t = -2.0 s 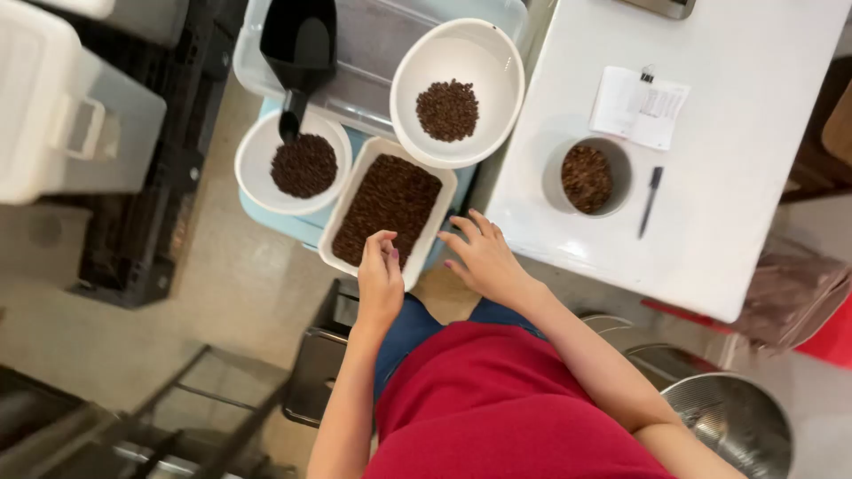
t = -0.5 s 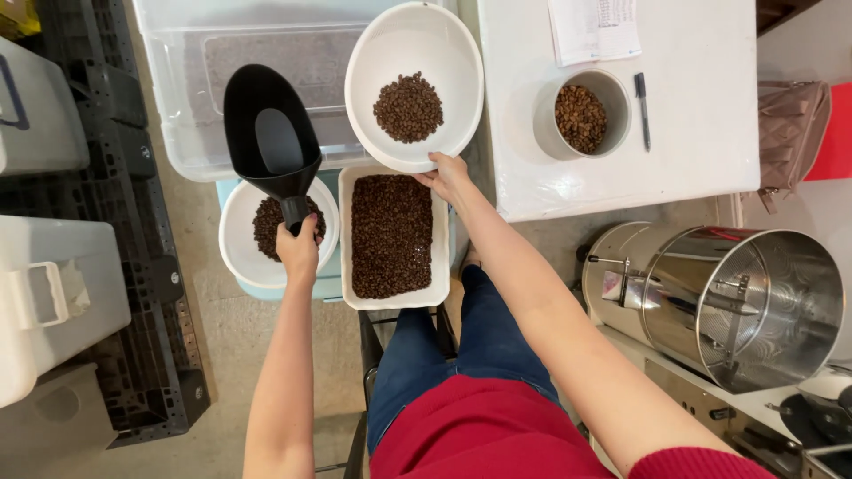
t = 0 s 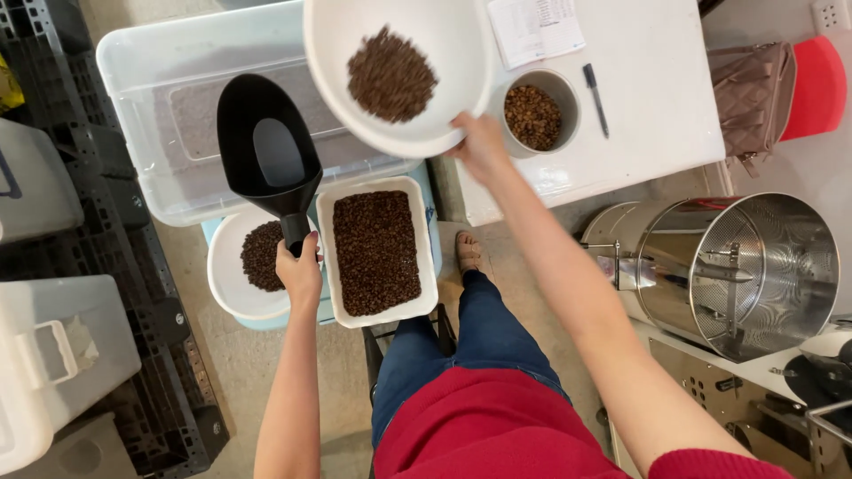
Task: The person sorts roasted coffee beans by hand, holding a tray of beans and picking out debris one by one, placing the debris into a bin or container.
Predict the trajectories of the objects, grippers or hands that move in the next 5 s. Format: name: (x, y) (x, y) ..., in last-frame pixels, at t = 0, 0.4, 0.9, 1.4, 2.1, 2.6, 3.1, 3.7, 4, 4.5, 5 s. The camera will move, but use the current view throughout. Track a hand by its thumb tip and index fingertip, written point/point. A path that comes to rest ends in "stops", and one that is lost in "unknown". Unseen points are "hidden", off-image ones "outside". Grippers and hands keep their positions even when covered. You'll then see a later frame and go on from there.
black plastic scoop: (270, 150) (378, 102) (436, 59) (443, 57) (456, 73) (479, 107) (479, 107) (479, 107) hidden hidden hidden
large white plastic bowl with coffee beans: (397, 60) (646, 32) (653, 41) (654, 20) outside (297, 138) (286, 175) (280, 211) hidden hidden hidden
white rectangular tray of coffee beans: (377, 250) (377, 250) (377, 250) (377, 250) (377, 250) (326, 273) (341, 289) (327, 297) (331, 282) (341, 275) (341, 275)
left hand: (311, 236)/(306, 242) (389, 204)/(374, 207) (448, 142)/(434, 148) (471, 133)/(460, 144) (482, 140)/(459, 151) (377, 299)/(374, 292) (340, 361)/(335, 369) (340, 360)/(316, 360) (324, 348)/(299, 341) (309, 340)/(287, 323) (309, 342)/(285, 325)
right hand: (453, 119)/(462, 110) (664, 92)/(674, 90) (659, 106)/(667, 112) (660, 89)/(653, 104) (668, 61)/(669, 47) (369, 174)/(373, 169) (322, 215)/(347, 205) (348, 267)/(344, 259) (368, 275)/(362, 272) (373, 273)/(365, 272) (360, 275)/(358, 271)

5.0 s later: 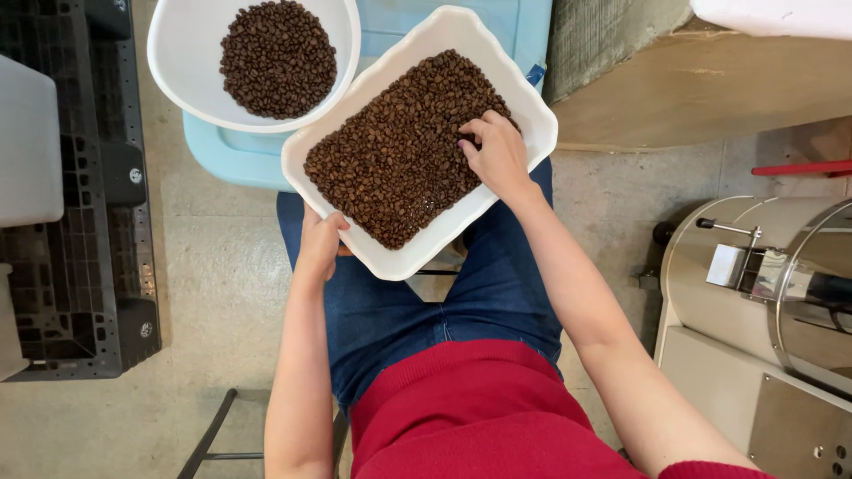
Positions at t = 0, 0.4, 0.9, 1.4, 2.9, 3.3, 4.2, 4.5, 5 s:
white rectangular tray of coffee beans: (418, 144) (422, 147) (423, 148) (424, 149) (423, 152) (426, 147) (434, 153) stops
left hand: (346, 223)/(310, 187) (343, 224)/(308, 193) (341, 224)/(308, 192) (336, 223)/(307, 191) (333, 215)/(300, 183) (326, 215)/(316, 182) (338, 236)/(311, 197) stops
right hand: (465, 140)/(463, 133) (483, 121)/(471, 122) (439, 127)/(431, 120) (455, 132)/(437, 128) (460, 74)/(440, 82) outside (390, 137)/(388, 131) (379, 128)/(383, 132) (399, 128)/(388, 128)

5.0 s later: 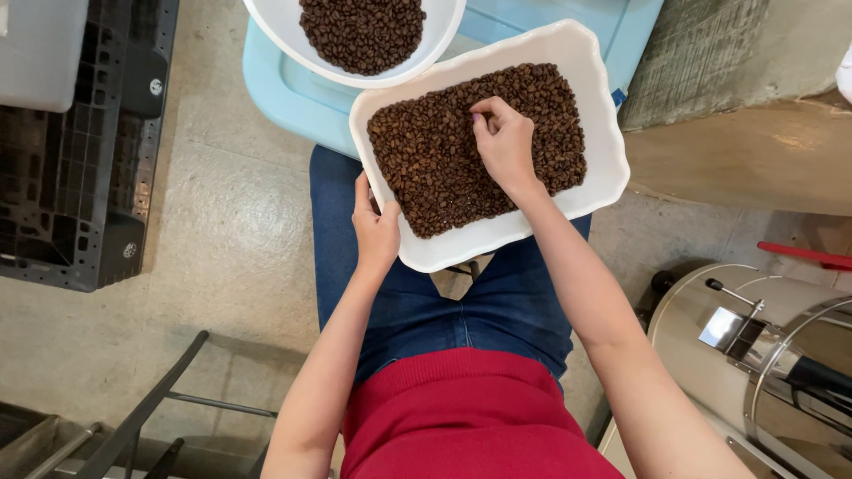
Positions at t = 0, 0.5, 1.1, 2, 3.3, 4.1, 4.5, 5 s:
right hand: (482, 118)/(471, 115) (450, 140)/(442, 131) (462, 128)/(457, 133) (450, 155)/(444, 147) (421, 165)/(416, 158) (432, 162)/(423, 163) (431, 159)/(416, 158) (393, 156)/(384, 150)

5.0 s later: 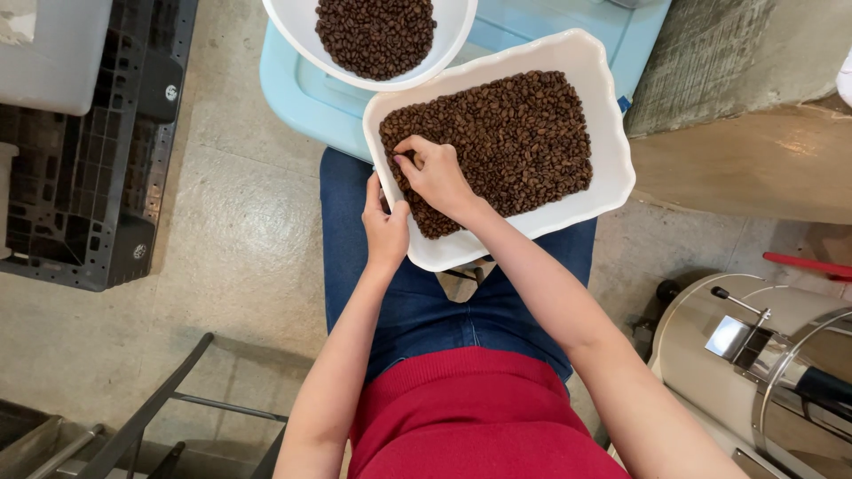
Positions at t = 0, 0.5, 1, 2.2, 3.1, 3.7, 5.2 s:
right hand: (403, 159)/(395, 153) (450, 178)/(448, 179) (557, 164)/(543, 156) (549, 150)/(533, 151) (555, 165)/(541, 168) (521, 157)/(514, 154) (537, 139)/(517, 134)

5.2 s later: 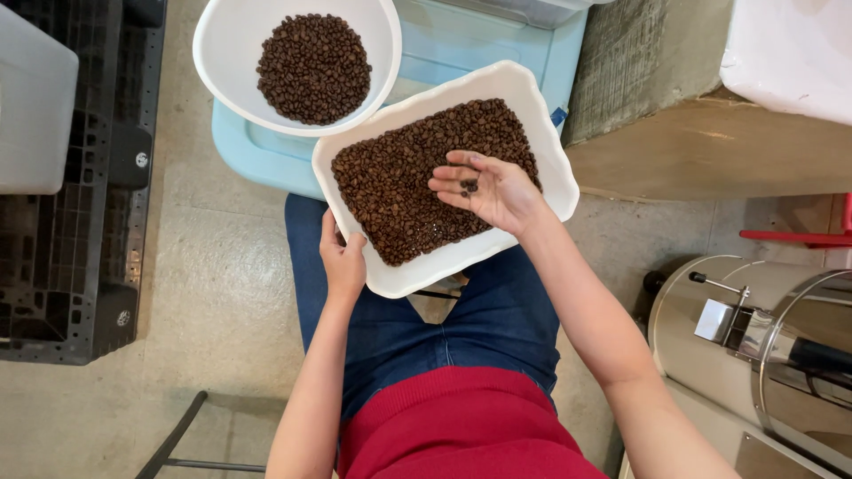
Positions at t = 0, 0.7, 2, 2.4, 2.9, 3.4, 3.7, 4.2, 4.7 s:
small handful of picked coffee beans: (467, 186) hidden hidden hidden hidden hidden hidden (447, 193) (438, 177)
right hand: (472, 158)/(452, 155) (522, 170)/(518, 161) (471, 186)/(463, 178) (472, 178)/(467, 177) (471, 182)/(467, 179) (403, 126)/(392, 140) (399, 59)/(373, 74) (465, 143)/(414, 158) (448, 137)/(405, 140)

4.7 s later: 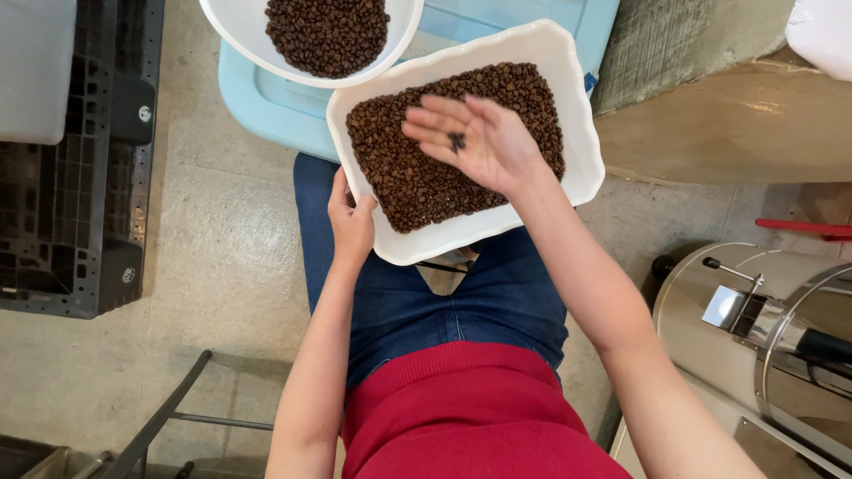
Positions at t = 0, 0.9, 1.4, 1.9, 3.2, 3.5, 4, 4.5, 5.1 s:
right hand: (470, 98)/(424, 98) (465, 179)/(455, 171) (458, 168)/(454, 172) (459, 174)/(448, 169) (511, 104)/(501, 96) (500, 106)/(492, 101) (503, 110)/(492, 115) (508, 115)/(503, 125) (504, 114)/(487, 112)

